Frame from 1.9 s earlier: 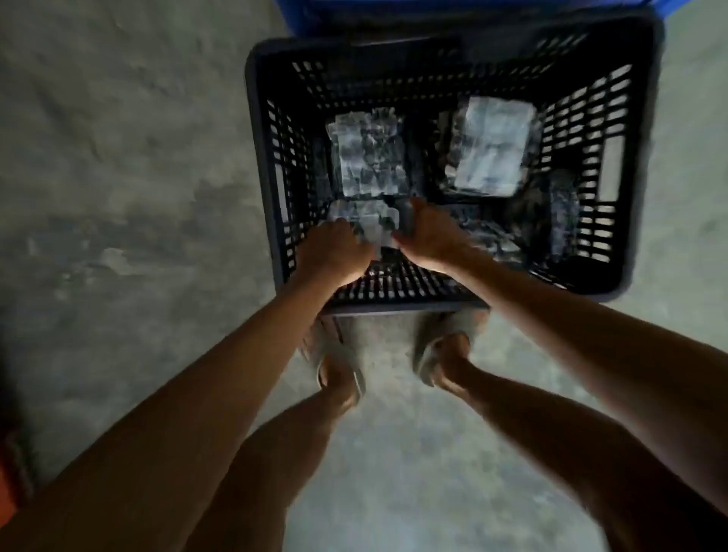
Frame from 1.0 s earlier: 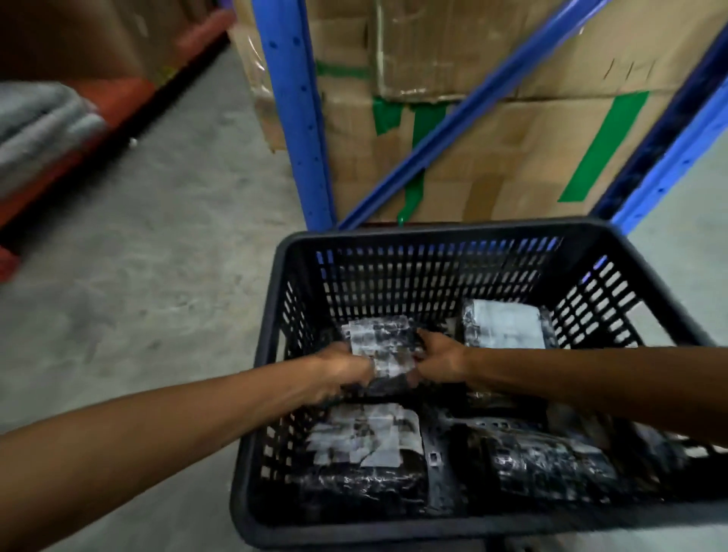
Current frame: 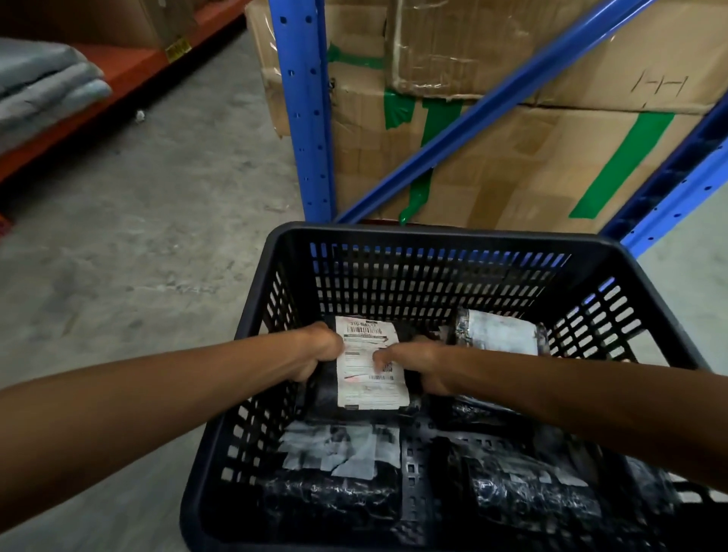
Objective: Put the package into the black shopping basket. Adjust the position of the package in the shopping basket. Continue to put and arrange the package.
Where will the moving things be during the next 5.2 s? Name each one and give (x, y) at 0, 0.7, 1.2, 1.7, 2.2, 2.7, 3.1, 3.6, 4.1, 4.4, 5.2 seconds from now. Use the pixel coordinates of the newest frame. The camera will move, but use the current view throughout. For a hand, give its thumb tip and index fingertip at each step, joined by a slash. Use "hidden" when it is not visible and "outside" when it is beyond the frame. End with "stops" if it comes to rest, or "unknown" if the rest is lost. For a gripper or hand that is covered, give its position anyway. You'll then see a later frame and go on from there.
black wrapped package with white label: (367, 365) (351, 359) (351, 361) (351, 361) hidden hidden hidden hidden hidden hidden hidden
black wrapped package with white label: (337, 469) (337, 469) (352, 459) (353, 455) (385, 351) (351, 350) (360, 350) (349, 352) (349, 352) (349, 352) hidden
black wrapped package with white label: (498, 339) (498, 339) (498, 339) (498, 339) (498, 339) (498, 339) (498, 339) (494, 353) (509, 309) (450, 311) (355, 343)
left hand: (341, 351)/(338, 346) (329, 356)/(321, 354) (312, 449)/(303, 416) (308, 495)/(311, 470) (342, 319)/(345, 339) (322, 341)/(318, 331) (361, 344)/(328, 292) (468, 407)/(482, 320) (497, 321)/(480, 310) (401, 233)/(411, 268) (331, 320)/(299, 289)
right hand: (370, 383)/(378, 360) (354, 366)/(381, 352) (412, 476)/(367, 397) (381, 481)/(348, 420) (413, 305)/(400, 329) (350, 330)/(384, 333) (404, 333)/(412, 310) (499, 389)/(510, 327) (530, 328)/(520, 304) (481, 241)/(459, 265) (381, 308)/(393, 314)

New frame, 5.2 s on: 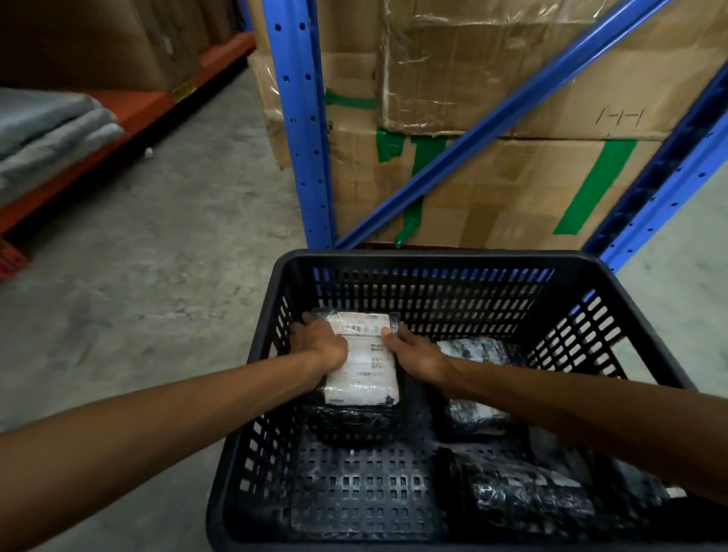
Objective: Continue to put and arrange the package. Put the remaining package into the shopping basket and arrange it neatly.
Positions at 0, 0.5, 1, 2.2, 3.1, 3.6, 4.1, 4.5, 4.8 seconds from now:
black wrapped package with white label: (475, 381) (482, 372) (481, 365) (471, 375) (513, 414) stops
black wrapped package with white label: (520, 492) (520, 492) (520, 492) (520, 492) (520, 485) (516, 356) (468, 366) (476, 366) (476, 366)
black wrapped package with white label: (609, 472) (609, 472) (609, 472) (609, 472) (609, 472) (609, 472) (609, 472) (609, 472) (614, 448)
left hand: (335, 339)/(304, 312) (479, 428)/(468, 352) (481, 410)/(467, 353) (442, 367)/(422, 361) (517, 503)/(492, 481) (464, 293)/(481, 326) (456, 349)/(433, 348) (530, 424)/(509, 380) unknown
right hand: (381, 326)/(393, 331) (506, 419)/(496, 358) (507, 399)/(497, 364) (470, 360)/(479, 371) (557, 503)/(538, 486) (540, 330)/(521, 336) (474, 351)/(494, 343) (558, 373)/(534, 351) (662, 500)/(577, 448)

